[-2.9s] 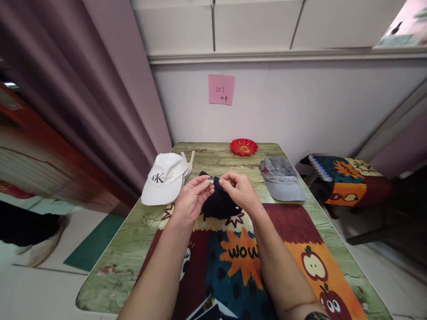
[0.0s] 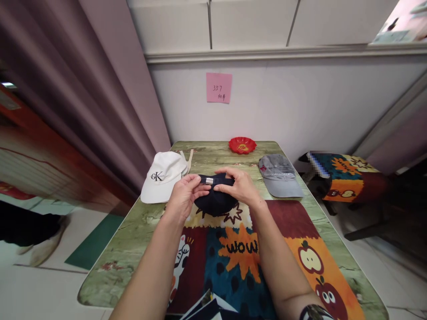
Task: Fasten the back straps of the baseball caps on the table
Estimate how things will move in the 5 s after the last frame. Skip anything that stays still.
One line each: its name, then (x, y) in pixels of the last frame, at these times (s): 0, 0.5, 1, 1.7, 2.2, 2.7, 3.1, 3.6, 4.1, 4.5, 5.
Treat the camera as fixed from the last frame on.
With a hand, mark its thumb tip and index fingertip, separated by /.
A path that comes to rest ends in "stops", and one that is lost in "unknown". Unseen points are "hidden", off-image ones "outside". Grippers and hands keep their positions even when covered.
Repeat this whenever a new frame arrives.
left hand: (202, 177)/(200, 178) (203, 179)/(200, 178) (205, 180)/(200, 181) (214, 185)/(214, 186) (216, 187)/(216, 188) (210, 184)/(211, 185) (208, 186)/(210, 189) (213, 187)/(213, 187) (211, 190)/(212, 189) (212, 190)/(213, 188) (208, 188)/(209, 187)
right hand: (215, 188)/(216, 174) (212, 186)/(211, 177) (214, 184)/(210, 180) (220, 187)/(218, 181) (221, 184)/(221, 188) (225, 176)/(220, 185) (223, 183)/(225, 188) (216, 188)/(214, 184) (217, 186)/(214, 184) (217, 185)/(216, 180) (225, 176)/(222, 180)

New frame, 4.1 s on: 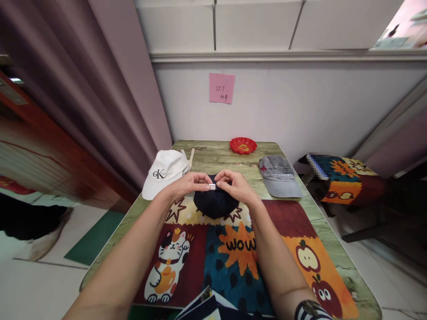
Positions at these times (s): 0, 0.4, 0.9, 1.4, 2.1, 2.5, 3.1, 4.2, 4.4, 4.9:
navy blue baseball cap: (216, 199) (216, 200) (217, 197) (217, 196) (216, 195) (215, 192) (217, 188) (220, 178) (220, 177) (210, 176)
left hand: (212, 188)/(213, 187) (213, 188)/(214, 186) (209, 186)/(210, 185) (211, 186)/(211, 189) (206, 186)/(207, 186) (204, 182)/(202, 185) (197, 172)/(203, 169) (192, 163)/(209, 161) (187, 163)/(210, 159) (187, 157)/(206, 149)
right hand: (218, 184)/(216, 182) (218, 183)/(217, 178) (226, 175)/(223, 178) (226, 188)/(228, 192) (232, 193)/(232, 190) (230, 183)/(230, 186) (244, 164)/(239, 166) (241, 166)/(229, 164) (243, 163)/(231, 162) (239, 173)/(220, 177)

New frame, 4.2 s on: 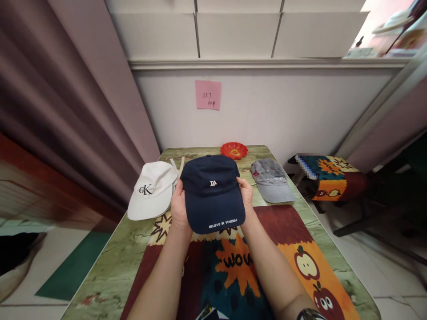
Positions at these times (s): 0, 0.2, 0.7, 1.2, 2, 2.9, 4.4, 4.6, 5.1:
navy blue baseball cap: (213, 193) (214, 193) (204, 194) (234, 178) (273, 171) (271, 175) stops
white baseball cap with CK logo: (152, 189) (152, 189) (152, 189) (152, 189) (152, 189) (152, 189) (157, 190) (157, 189) (165, 177)
left hand: (182, 178)/(200, 173) (177, 179)/(202, 172) (176, 173)/(197, 163) (211, 201)/(220, 205) (218, 225)/(221, 224) (218, 227)/(221, 226) (150, 171)/(143, 174) (150, 173)/(144, 176) (147, 163)/(145, 165)
right hand: (234, 177)/(222, 175) (237, 174)/(224, 173) (233, 185)/(213, 190) (252, 184)/(249, 180) (288, 185)/(291, 185) (284, 193)/(288, 198) (228, 178)/(229, 182) (228, 177)/(229, 181) (219, 177)/(219, 180)

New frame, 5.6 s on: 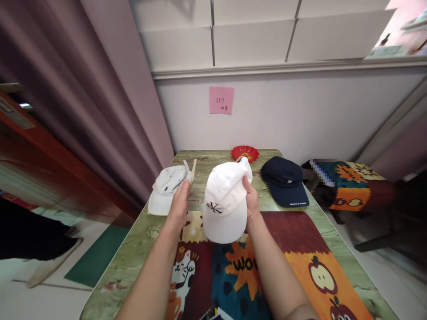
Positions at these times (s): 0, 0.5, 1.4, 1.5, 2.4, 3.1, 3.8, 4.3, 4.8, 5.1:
white baseball cap with CK logo: (225, 201) (219, 217) (226, 205) (227, 212) (226, 211) stops
left hand: (190, 180)/(198, 184) (177, 188)/(202, 181) (206, 189)/(206, 186) (209, 193)/(210, 190) (208, 197)/(209, 197) (216, 201)/(203, 196) (212, 199)/(207, 197) (211, 199)/(208, 197) (217, 201)/(213, 199) (213, 197)/(209, 197)
right hand: (242, 176)/(224, 175) (243, 181)/(226, 182) (246, 183)/(242, 182) (240, 190)/(237, 191) (232, 195)/(229, 193) (217, 198)/(220, 209) (226, 194)/(224, 198) (221, 198)/(221, 202) (222, 202)/(222, 206) (222, 203)/(224, 203)

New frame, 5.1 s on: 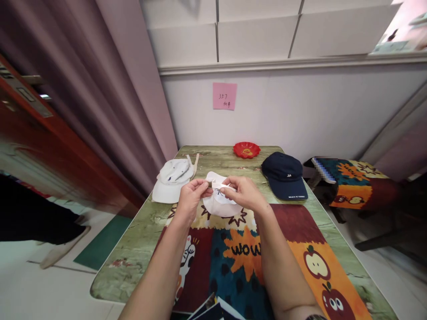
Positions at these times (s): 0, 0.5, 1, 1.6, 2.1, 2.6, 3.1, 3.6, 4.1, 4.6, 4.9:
left hand: (212, 183)/(208, 184) (216, 185)/(213, 186) (208, 180)/(205, 183) (213, 182)/(210, 184) (216, 185)/(213, 187) (209, 181)/(207, 179) (218, 184)/(219, 186) (215, 183)/(214, 186) (218, 182)/(219, 183) (219, 179)/(214, 183) (216, 180)/(211, 184)
right hand: (220, 188)/(222, 190) (223, 188)/(222, 192) (240, 170)/(240, 166) (223, 188)/(223, 193) (217, 190)/(219, 189) (220, 187)/(218, 186) (224, 187)/(221, 185) (228, 183)/(230, 188) (224, 185)/(225, 187) (216, 186)/(216, 181) (215, 187)/(213, 182)

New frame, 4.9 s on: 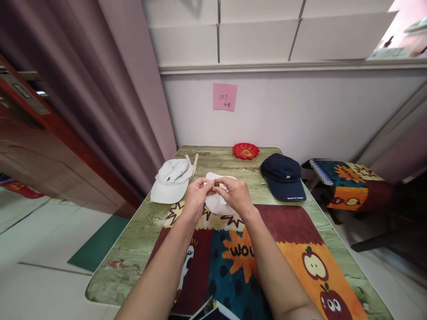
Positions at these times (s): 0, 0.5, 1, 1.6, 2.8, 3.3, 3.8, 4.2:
white baseball cap with CK logo: (220, 197) (220, 194) (221, 187) (222, 173) (208, 189) (217, 176) (229, 163) (285, 142)
left hand: (217, 181)/(212, 184) (213, 177)/(207, 180) (221, 175)/(215, 178) (215, 166)/(214, 168) (192, 165)/(211, 161) (195, 164)/(212, 159) (207, 172)/(220, 172) (222, 214)/(224, 215)
right hand: (215, 188)/(213, 183) (218, 188)/(219, 180) (219, 182)/(216, 178) (232, 178)/(232, 184) (246, 167)/(229, 165) (244, 169)/(227, 168) (250, 178)/(249, 174) (298, 169)/(298, 168)

